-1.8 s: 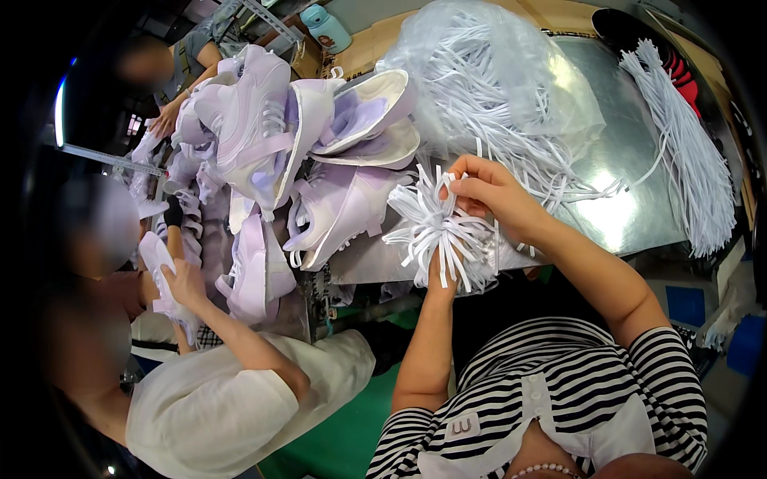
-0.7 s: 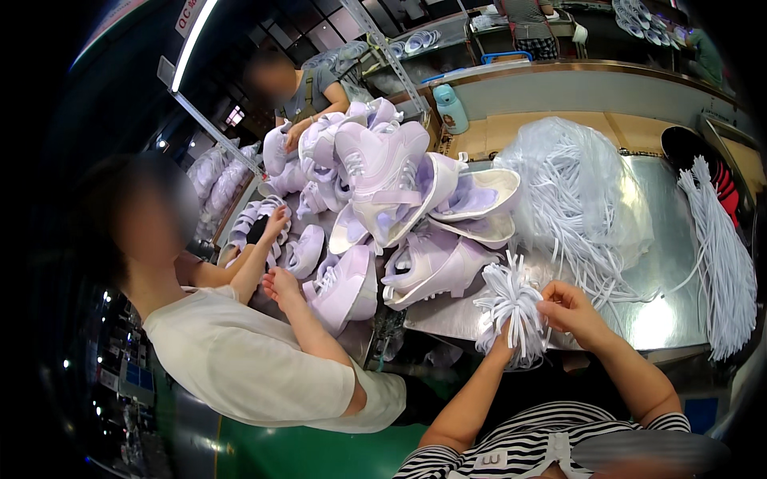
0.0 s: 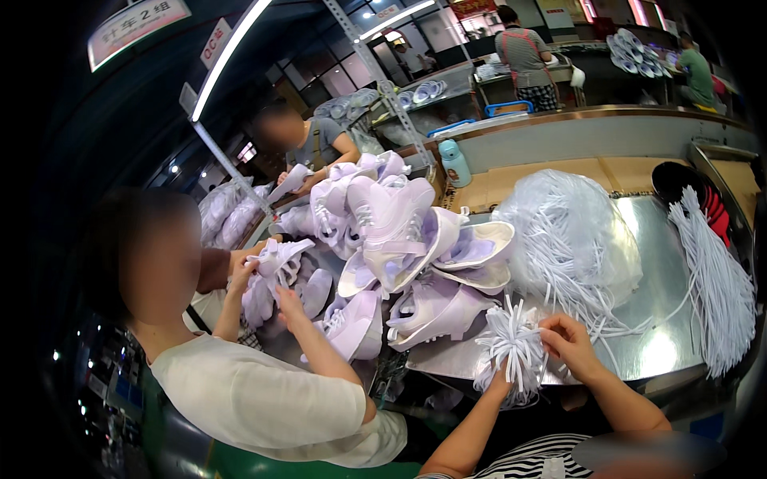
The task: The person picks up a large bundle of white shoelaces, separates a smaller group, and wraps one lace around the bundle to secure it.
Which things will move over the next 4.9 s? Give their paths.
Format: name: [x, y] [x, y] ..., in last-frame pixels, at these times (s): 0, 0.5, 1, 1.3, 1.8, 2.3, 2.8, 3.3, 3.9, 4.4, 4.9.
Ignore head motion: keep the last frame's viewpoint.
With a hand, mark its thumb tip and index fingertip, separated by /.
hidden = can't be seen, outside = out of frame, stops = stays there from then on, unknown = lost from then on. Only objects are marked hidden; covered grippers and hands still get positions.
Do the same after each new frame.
bundle of white shoelaces: [513, 347] [511, 354] [516, 349] [513, 351] [520, 350] [526, 352] [522, 346] [529, 348] [513, 333] [526, 339] [518, 335]
left hand: [518, 358]/[522, 349] [526, 361]/[527, 353] [523, 357]/[525, 346] [522, 355]/[523, 341] [530, 350]/[533, 345] [530, 341]/[533, 339] [525, 335]/[526, 327] [533, 347]/[531, 336] [517, 331]/[515, 319] [527, 329]/[528, 318] [524, 335]/[527, 326]
right hand: [542, 336]/[541, 335] [530, 346]/[533, 348] [569, 303]/[563, 295] [505, 323]/[508, 303] [529, 316]/[527, 316] [524, 326]/[528, 318] [531, 342]/[530, 336] [534, 376]/[536, 385] [535, 419]/[527, 416] [535, 325]/[534, 312] [530, 403]/[525, 400]

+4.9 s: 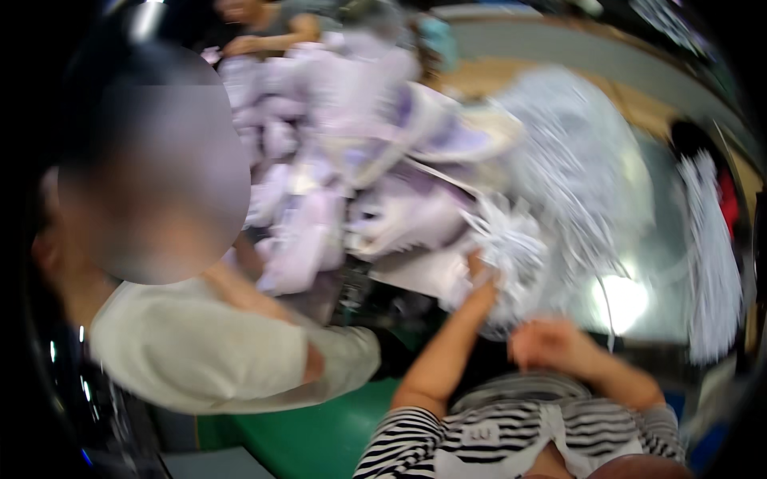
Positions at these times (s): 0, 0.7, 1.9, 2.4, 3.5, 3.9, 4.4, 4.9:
bundle of white shoelaces: [506, 254] [485, 262] [488, 253] [489, 265] [494, 264] [500, 261] [506, 258] [505, 257]
left hand: [514, 255]/[517, 244] [492, 243]/[503, 239] [504, 252]/[508, 245] [510, 237]/[513, 227] [512, 250]/[512, 238] [513, 248]/[513, 239] [519, 252]/[517, 240] [515, 248]/[509, 233]
right hand: [522, 348]/[515, 343] [523, 240]/[520, 229] [520, 292]/[517, 285] [510, 240]/[510, 230] [520, 279]/[526, 254] [515, 269]/[516, 262] [528, 278]/[534, 276] [533, 295]/[536, 286]

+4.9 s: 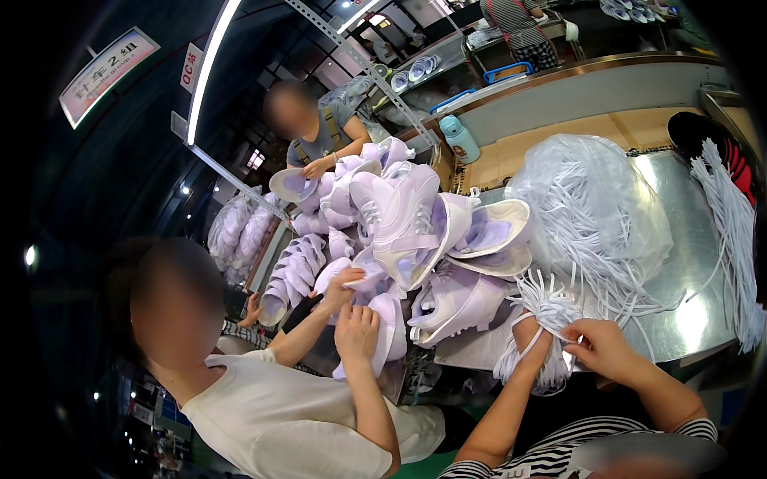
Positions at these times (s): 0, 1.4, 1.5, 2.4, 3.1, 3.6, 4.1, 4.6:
bundle of white shoelaces: [546, 321] [550, 324] [552, 323] [548, 327] [549, 325] [535, 341] [564, 312] [564, 297]
left hand: [553, 311]/[548, 299] [556, 308]/[549, 291] [556, 308]/[549, 291] [560, 306]/[552, 292] [559, 308]/[554, 297] [549, 310]/[545, 304] [561, 296]/[552, 295] [556, 280]/[554, 269]
right hand: [567, 349]/[569, 340] [557, 356]/[556, 355] [559, 351]/[558, 342] [563, 316]/[557, 308] [566, 342]/[564, 339] [540, 299]/[545, 277] [570, 290]/[571, 290] [580, 293]/[582, 291]

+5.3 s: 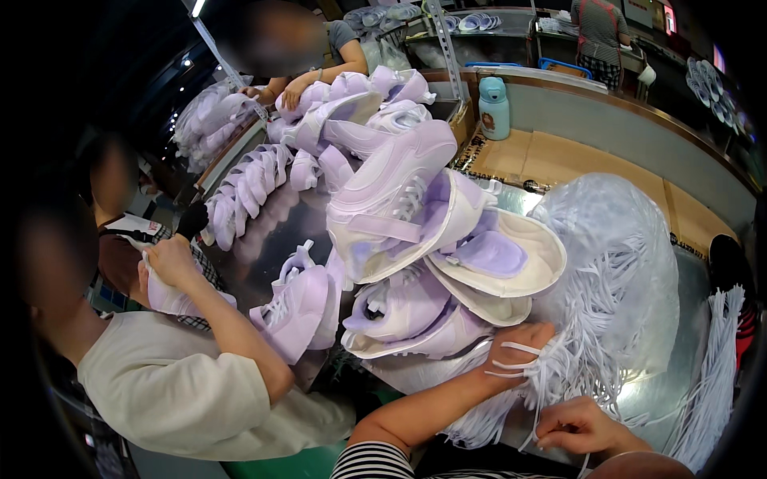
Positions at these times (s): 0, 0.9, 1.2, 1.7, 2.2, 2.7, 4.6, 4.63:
bundle of white shoelaces: [542, 374] [538, 374] [529, 372] [521, 370] [526, 368] [530, 372] [529, 364] [529, 362]
left hand: [553, 349]/[542, 341] [554, 348]/[550, 340] [545, 341]/[541, 335] [548, 341]/[545, 328] [544, 337]/[547, 314] [545, 338]/[547, 318] [542, 337]/[541, 334] [545, 338]/[544, 336]
right hand: [538, 439]/[540, 434] [560, 385]/[560, 384] [550, 401]/[551, 401] [551, 364]/[562, 337] [557, 402]/[547, 395] [528, 405]/[525, 400] [570, 367]/[574, 359] [568, 369]/[574, 359]

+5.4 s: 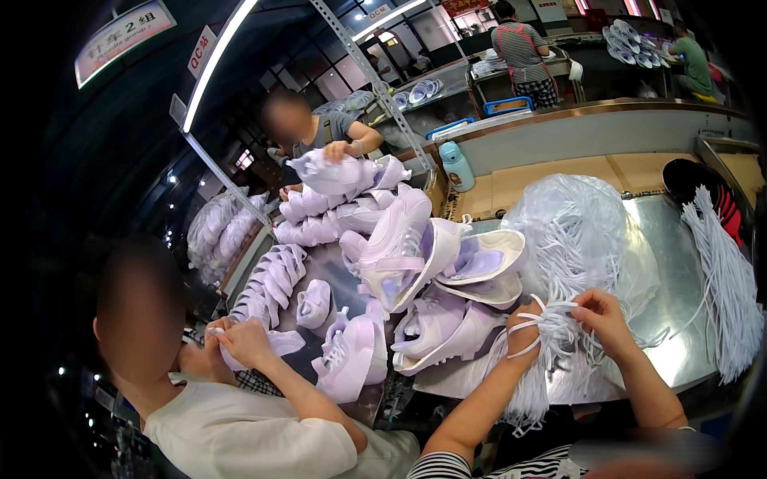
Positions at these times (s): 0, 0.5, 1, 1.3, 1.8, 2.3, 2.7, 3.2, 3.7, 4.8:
bundle of white shoelaces: [549, 338] [549, 339] [547, 344] [539, 337] [538, 331] [541, 345] [544, 355] [550, 357] [551, 358] [542, 371]
left hand: [548, 315]/[545, 306] [556, 317]/[554, 310] [549, 315]/[547, 310] [521, 303]/[542, 306] [535, 309]/[554, 307] [550, 314]/[562, 310] [551, 350]/[568, 338] [554, 352]/[571, 340] [563, 359]/[579, 350] [553, 360]/[558, 359]
right hand: [576, 312]/[576, 311] [577, 304]/[580, 304] [565, 318]/[563, 317] [584, 312]/[581, 300] [577, 302]/[570, 303] [570, 316]/[568, 301] [576, 349]/[573, 345] [582, 367]/[582, 355] [588, 373]/[588, 358] [582, 386]/[579, 362]

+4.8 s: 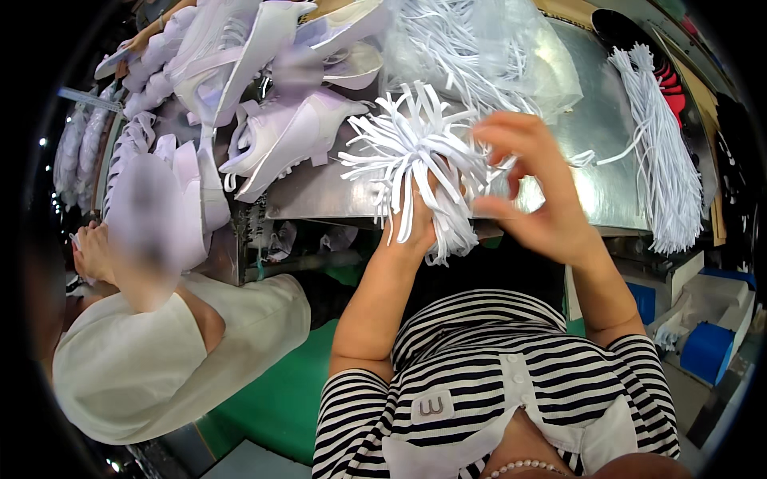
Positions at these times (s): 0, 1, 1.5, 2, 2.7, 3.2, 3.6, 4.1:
bundle of white shoelaces: [422, 168] [415, 163] [411, 164] [395, 168] [408, 178] [412, 180] [404, 178] [426, 197]
left hand: [437, 152]/[445, 152] [433, 154]/[448, 153] [425, 178]/[430, 170] [432, 180]/[429, 167] [416, 157]/[427, 160] [426, 159]/[440, 167] [425, 177]/[423, 166] [411, 147]/[435, 156]
right hand: [488, 185]/[480, 143] [495, 185]/[475, 170] [475, 234]/[460, 197] [441, 233]/[441, 223] [494, 136]/[486, 124] [466, 178]/[458, 160] [457, 248]/[451, 237] [589, 164]/[585, 155]

